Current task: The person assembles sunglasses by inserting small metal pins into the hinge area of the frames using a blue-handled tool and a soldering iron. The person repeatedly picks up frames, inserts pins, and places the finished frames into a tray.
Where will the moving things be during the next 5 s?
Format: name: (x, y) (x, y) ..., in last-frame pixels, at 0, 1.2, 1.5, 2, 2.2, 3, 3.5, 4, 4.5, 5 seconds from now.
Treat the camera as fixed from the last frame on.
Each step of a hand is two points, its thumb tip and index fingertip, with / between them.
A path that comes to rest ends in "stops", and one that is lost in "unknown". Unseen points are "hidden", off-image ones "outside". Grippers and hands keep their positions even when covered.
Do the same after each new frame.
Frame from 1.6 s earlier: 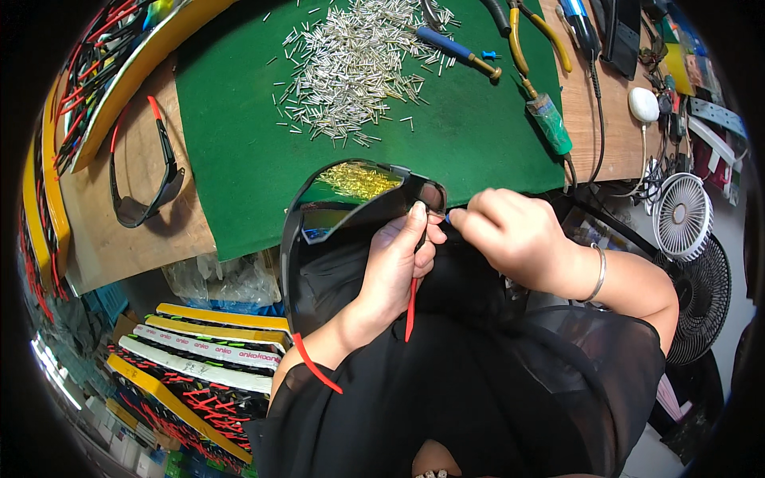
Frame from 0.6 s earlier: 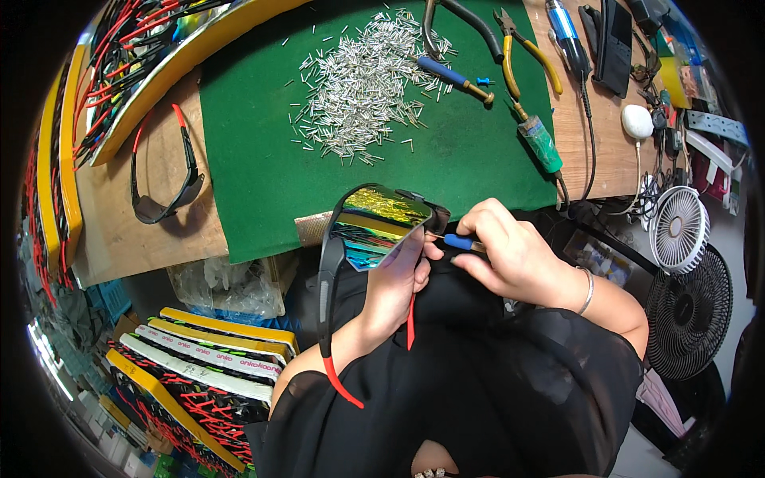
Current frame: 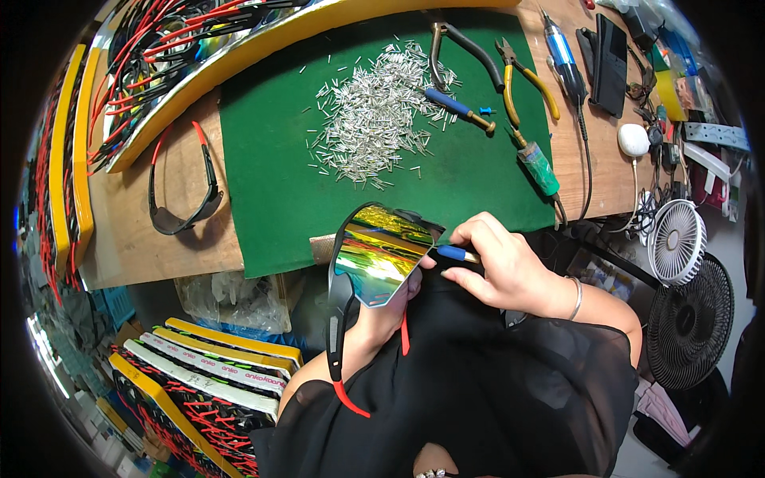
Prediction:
black sunglasses with mirrored lens and red tips: (382, 247) (388, 247) (392, 247) (403, 253) (399, 252) (400, 250) (401, 249) (370, 253) (345, 228) (335, 228)
blue-handled pin tool: (454, 253) (455, 249) (457, 251) (462, 252) (457, 249) (462, 252) (464, 252) (451, 255) (437, 251) (438, 250)
left hand: (403, 242)/(424, 245) (402, 239)/(424, 245) (403, 236)/(425, 243) (406, 240)/(419, 245) (408, 235)/(422, 241) (410, 231)/(425, 238) (411, 230)/(427, 237) (396, 236)/(413, 245) (396, 231)/(411, 244) (387, 228)/(403, 240)
right hand: (451, 263)/(461, 245) (451, 257)/(467, 246) (454, 259)/(467, 247) (452, 264)/(463, 237) (451, 267)/(462, 240) (455, 260)/(460, 241) (458, 259)/(465, 246) (446, 269)/(450, 239) (443, 267)/(450, 244) (438, 261)/(446, 247)

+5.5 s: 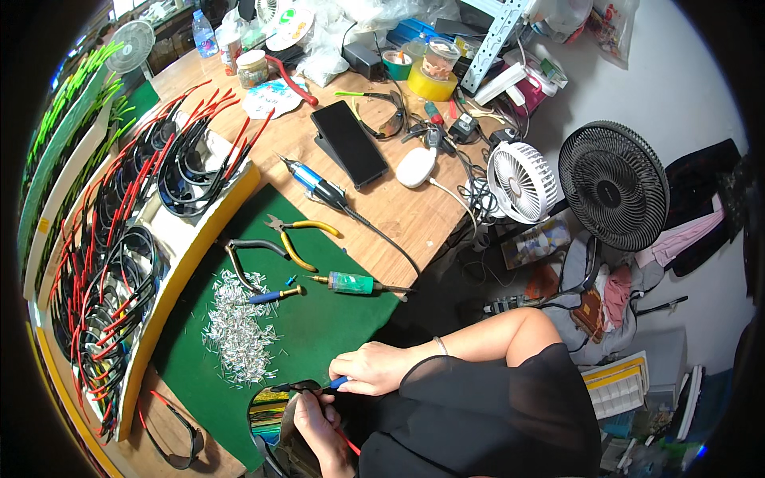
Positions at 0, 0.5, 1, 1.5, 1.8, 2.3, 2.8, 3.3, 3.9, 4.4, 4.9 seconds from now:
black sunglasses with mirrored lens and red tips: (273, 410) (306, 344) (207, 429) (222, 470) (279, 419) (276, 403) (279, 415) (267, 401) (275, 413) (307, 386) (321, 353)
blue-handled pin tool: (338, 382) (299, 408) (259, 430) (271, 463) (301, 436) (356, 380) (333, 345) (206, 282) (217, 277) (227, 271) (227, 271)
left hand: (302, 393)/(316, 394) (306, 373)/(319, 371) (239, 448)/(254, 443) outside/(261, 476) (263, 437)/(274, 432) (308, 387)/(322, 391) (334, 402)/(346, 411) (302, 405)/(317, 408) (326, 401)/(341, 402) (319, 392)/(328, 391) (317, 403)/(319, 384)
right hand: (341, 389)/(340, 379) (343, 349)/(343, 348) (262, 422)/(261, 417) (280, 457)/(269, 451) (311, 418)/(298, 412) (356, 387)/(353, 371) (334, 354)/(329, 345) (228, 284)/(222, 277) (233, 264)/(233, 254) (302, 379)/(279, 372) (301, 374)/(290, 364)

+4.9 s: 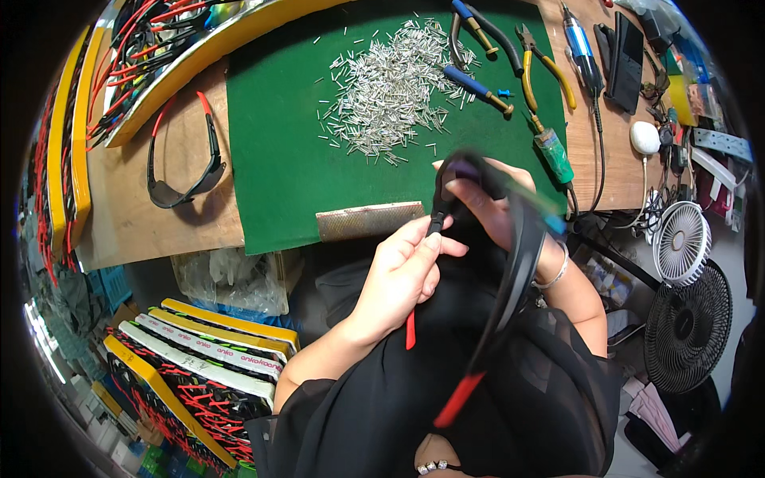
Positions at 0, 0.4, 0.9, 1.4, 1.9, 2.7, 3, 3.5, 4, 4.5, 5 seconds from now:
black sunglasses with mirrored lens and red tips: (496, 191) (496, 161) (486, 217) (400, 175) (247, 248) (348, 157) (371, 157) (374, 172) (408, 181) (465, 133) (452, 169)
left hand: (435, 235)/(447, 216) (435, 236)/(448, 213) (436, 240)/(444, 217) (366, 231)/(377, 236) (250, 287)/(241, 250) (401, 403)/(412, 402) (402, 420)/(414, 418) (400, 414)/(411, 411) (393, 408)/(402, 406) (331, 392)/(338, 389) (432, 247)/(431, 219)
right hand: (453, 191)/(447, 169) (456, 182)/(455, 169) (449, 207)/(445, 177) (378, 209)/(368, 186) (263, 239)/(256, 227) (348, 195)/(338, 185) (357, 199)/(355, 184) (351, 207)/(356, 196) (375, 213)/(367, 209) (388, 187)/(387, 176) (430, 204)/(428, 181)

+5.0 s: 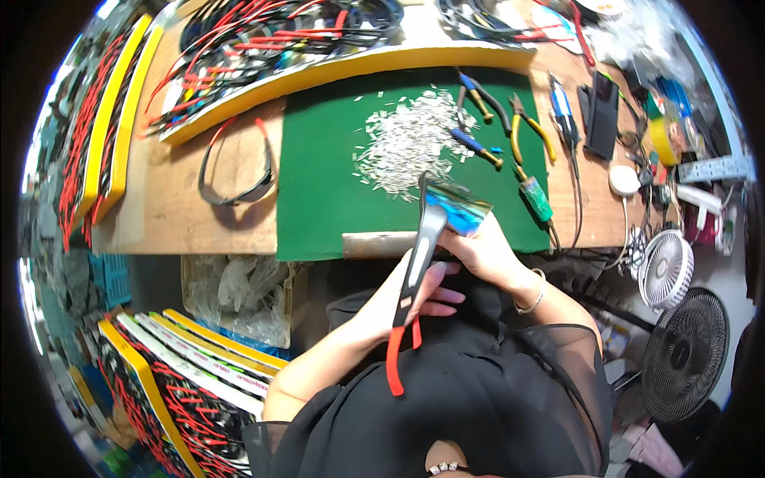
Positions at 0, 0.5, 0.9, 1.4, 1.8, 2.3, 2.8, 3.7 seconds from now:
black sunglasses with mirrored lens and red tips: (452, 206) (436, 216) (416, 216) (399, 245) (393, 233) (396, 236) (398, 238) (393, 234)
green-handled tool: (535, 198) (535, 198) (535, 198) (535, 198) (525, 191) (503, 198) (479, 206) (515, 234)
small metal pin: hidden hidden hidden hidden hidden hidden (437, 193) (468, 214)
left hand: (433, 264)/(434, 248) (440, 249)/(448, 240) (435, 257)/(445, 257) (431, 258)/(443, 272) (434, 261)/(448, 270) (434, 259)/(446, 272) (436, 260)/(448, 274) (433, 254)/(447, 271)
right hand: (433, 230)/(433, 214) (456, 225)/(453, 226) (451, 239)/(455, 246) (443, 257)/(447, 258) (521, 197)/(532, 171) (469, 224)/(463, 194) (465, 220)/(452, 192) (501, 250)/(474, 219)

